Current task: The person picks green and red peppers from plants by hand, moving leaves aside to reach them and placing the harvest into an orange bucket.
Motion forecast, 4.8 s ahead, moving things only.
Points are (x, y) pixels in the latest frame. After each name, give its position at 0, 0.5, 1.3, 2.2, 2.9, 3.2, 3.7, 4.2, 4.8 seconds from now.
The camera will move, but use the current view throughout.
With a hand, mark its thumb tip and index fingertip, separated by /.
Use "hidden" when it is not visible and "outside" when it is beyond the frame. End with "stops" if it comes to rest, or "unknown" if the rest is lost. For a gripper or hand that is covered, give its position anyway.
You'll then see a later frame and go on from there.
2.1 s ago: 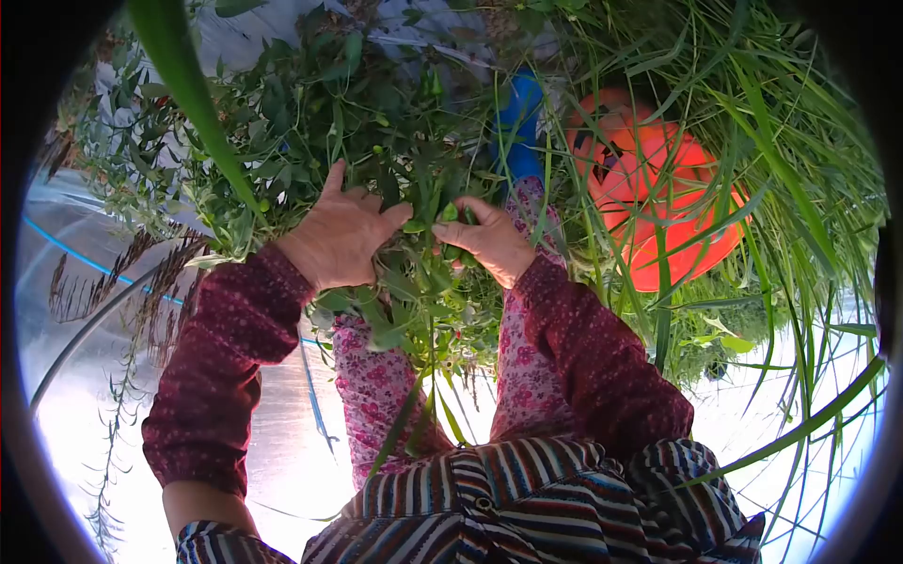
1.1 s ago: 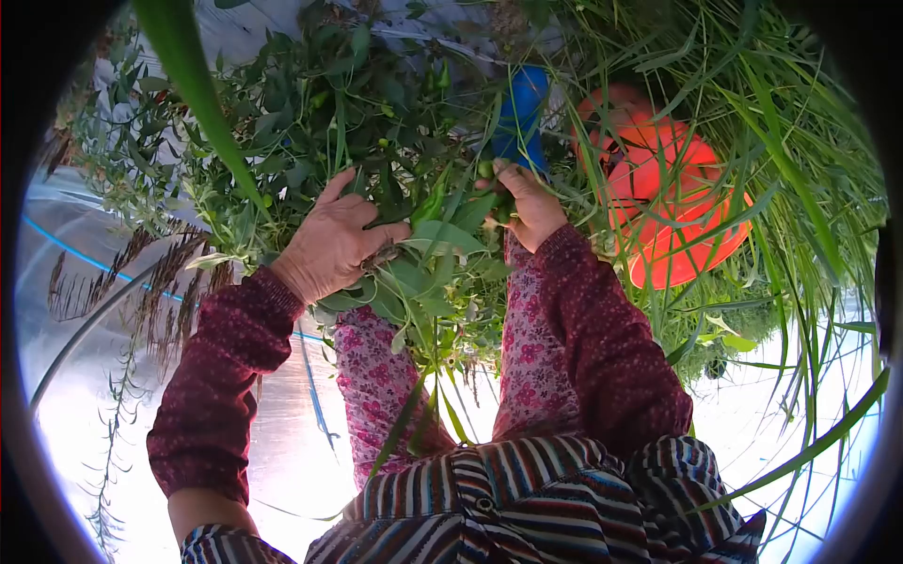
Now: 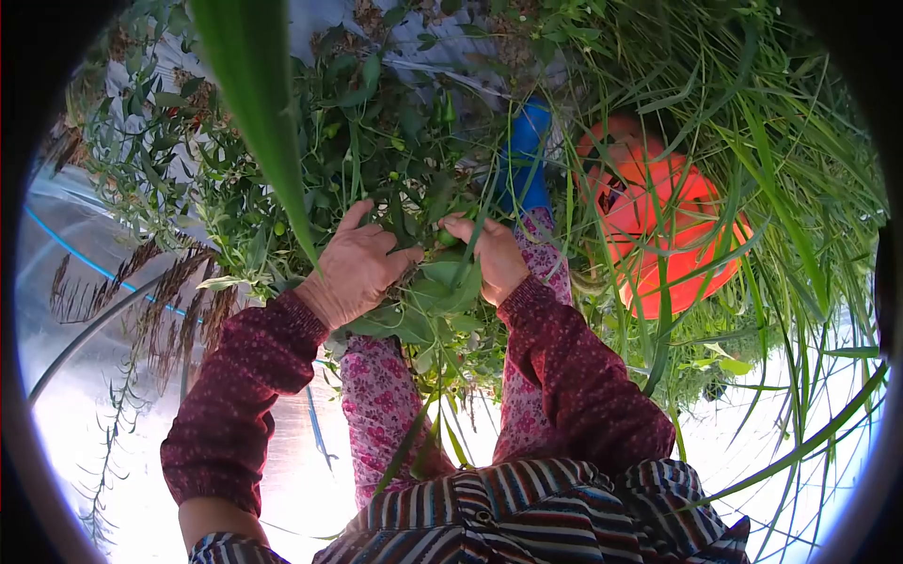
handful of small green peppers: (451, 235) (474, 188) (476, 177) hidden hidden hidden hidden hidden hidden
bunch of green peppers: hidden hidden hidden (439, 197) (383, 234) (382, 196) (394, 142) (421, 158) (430, 167)
bushy pepper plant: (402, 233) (388, 225) (376, 171) (392, 201) (364, 214) (363, 219) (362, 209) (367, 203) (372, 197)
left hand: (391, 272)/(416, 257) (377, 283)/(395, 270) (456, 155)/(453, 140) (393, 198)/(408, 185) (373, 215)/(391, 205) (378, 206)/(389, 195) (384, 198)/(397, 185) (400, 197)/(415, 189) (404, 209)/(412, 183)
right hand: (451, 222)/(445, 220) (467, 161)/(463, 154) (471, 163)/(469, 160) (646, 316)/(643, 299) (446, 184)/(423, 161) (419, 218)/(397, 185) (420, 208)/(403, 196) (416, 219)/(428, 206) (430, 205)/(431, 202)

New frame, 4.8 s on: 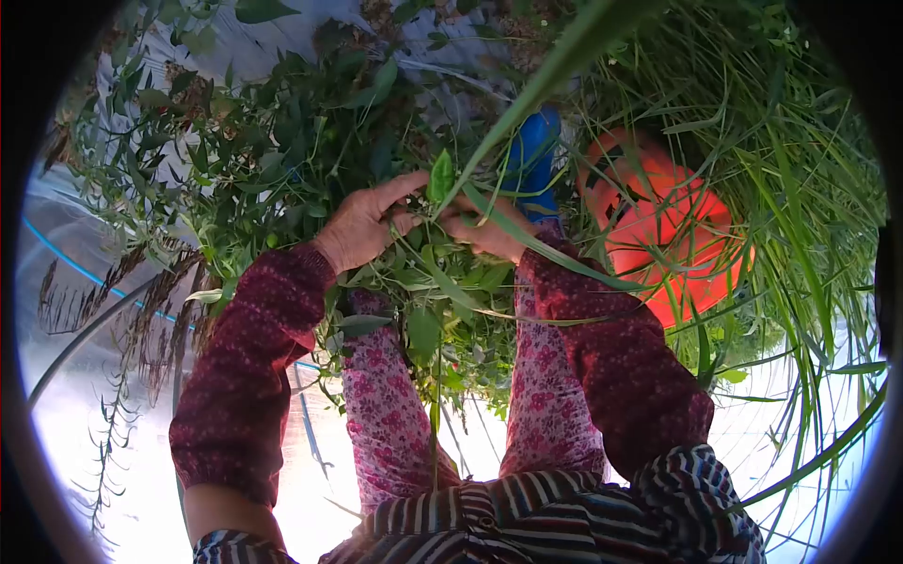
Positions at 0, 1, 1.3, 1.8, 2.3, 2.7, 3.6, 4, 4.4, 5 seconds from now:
bunch of green peppers: (442, 178) (418, 181) (421, 178) (490, 211) (458, 272) (474, 319) (364, 244) (363, 256) (363, 270) (363, 290)
bushy pepper plant: (381, 209) (385, 213) (384, 216) (383, 221) (363, 209) (347, 200) (347, 190) (407, 174) stops
left hand: (416, 222)/(424, 195) (395, 236)/(404, 227) (405, 235)/(403, 230) (372, 247)/(391, 234) (378, 253)/(396, 234) (393, 244)/(413, 216) (300, 142)/(314, 123) (382, 121)/(379, 119) (354, 118)/(361, 84) (374, 145)/(379, 140)
right hand: (443, 218)/(442, 214) (449, 178)/(437, 165) (406, 195)/(407, 187) (466, 190)/(463, 190) (444, 265)/(436, 260) (472, 346)/(453, 327) (351, 268)/(357, 252) (355, 303)/(347, 265) (357, 301)/(352, 268) (362, 316)/(365, 291)

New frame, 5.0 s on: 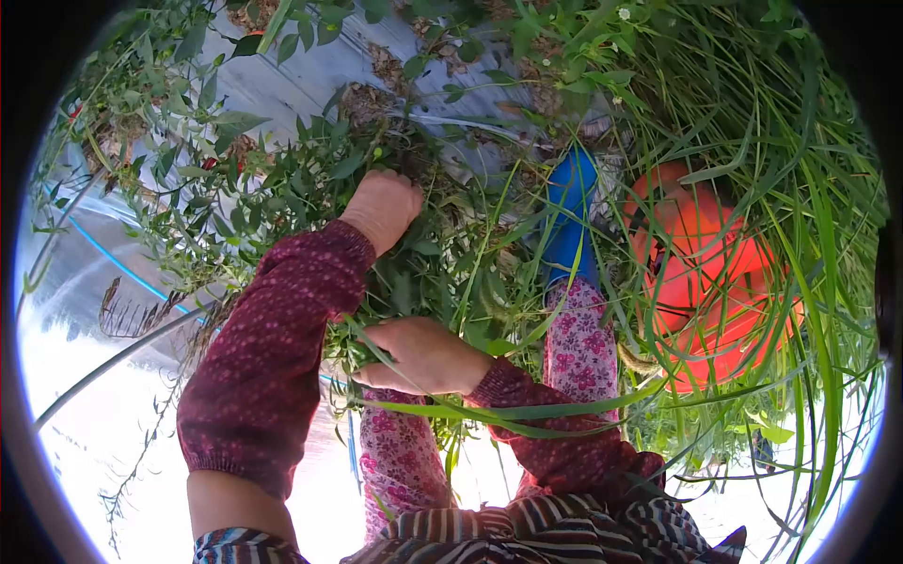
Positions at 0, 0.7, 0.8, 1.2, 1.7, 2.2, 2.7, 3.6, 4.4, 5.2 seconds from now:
bunch of green peppers: (370, 352) (369, 352) (367, 328) (381, 299) (352, 291) (347, 309) (337, 292) (451, 200) (400, 225) hidden
red pepper: hidden hidden (383, 217) (274, 251) (308, 293) (329, 314) (349, 284) (446, 146) (399, 180) hidden
bushy pepper plant: (395, 261) (395, 261) (395, 261) (395, 261) (395, 261) (332, 264) (420, 242) (502, 208) (494, 256) (494, 256)
left hand: (395, 208)/(401, 202) (423, 243)/(429, 234) (385, 232)/(393, 214) (285, 268)/(267, 246) (317, 342)/(293, 319) (230, 229)/(217, 204) (446, 313)/(412, 269) (452, 279)/(409, 234) (368, 282)/(355, 246) (466, 5)/outside
right hand: (365, 376)/(375, 352) (363, 369)/(367, 350) (364, 364)/(368, 353) (378, 262)/(340, 258) (337, 285)/(317, 281) (326, 299)/(329, 291) (357, 263)/(340, 249) (457, 139)/(432, 141) (418, 161)/(393, 164) (408, 251)/(389, 251)

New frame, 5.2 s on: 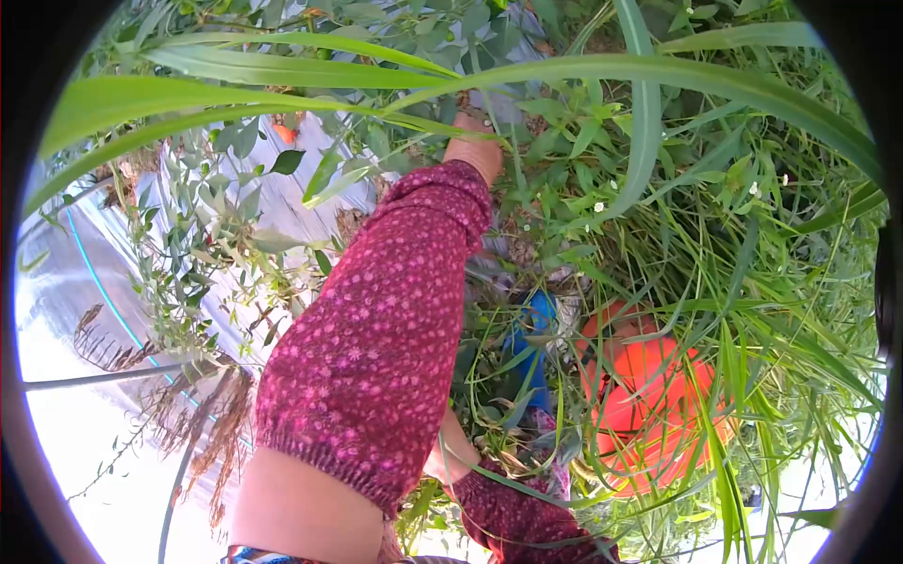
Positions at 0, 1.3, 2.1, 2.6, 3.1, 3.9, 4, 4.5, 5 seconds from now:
bunch of green peppers: hidden (399, 426) (412, 369) (407, 382) (389, 397) (361, 420) (376, 419) (456, 406) (443, 414)
red pepper: hidden hidden (410, 323) (402, 340) (378, 352) (339, 401) (342, 413) (491, 375) (481, 405)
slender green pepper: hidden hidden (329, 351) (309, 381) (301, 420) (299, 364) (299, 358) (299, 329) hidden
leafy pepper branch: (437, 85) (386, 158) (352, 254) (312, 258) (266, 254) (323, 298) (340, 304) (421, 329) (449, 343)
left hand: (474, 160)/(478, 144) (475, 266)/(490, 240) (374, 356)/(363, 338) (352, 388)/(343, 382) (332, 418)/(325, 415) (291, 389)/(303, 372) (288, 376)/(302, 360) (332, 322)/(347, 314) (365, 234)/(364, 216)
right hand: (408, 391)/(390, 387) (398, 388)/(375, 374) (443, 312)/(399, 296) (421, 313)/(384, 304) (383, 327)/(364, 314) (349, 370)/(333, 374) (356, 375)/(336, 375) (518, 352)/(467, 342) (486, 395)/(440, 360)

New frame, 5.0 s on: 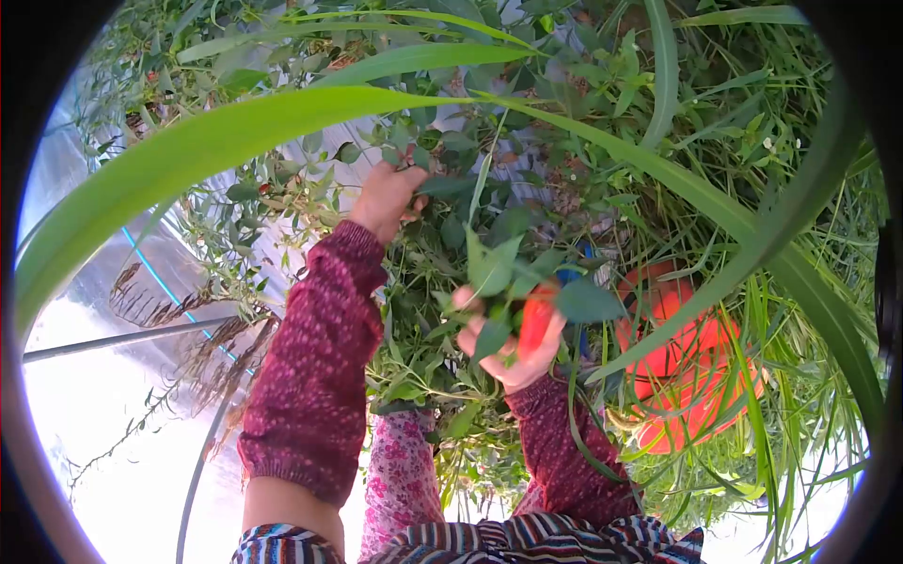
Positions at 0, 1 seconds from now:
red pepper: (536, 319) (508, 277)
leafy pepper branch: (508, 261) (477, 218)
left hand: (426, 171)/(423, 158) (434, 251)/(435, 259)
right hand: (542, 308)/(500, 277) (545, 271)/(516, 252)

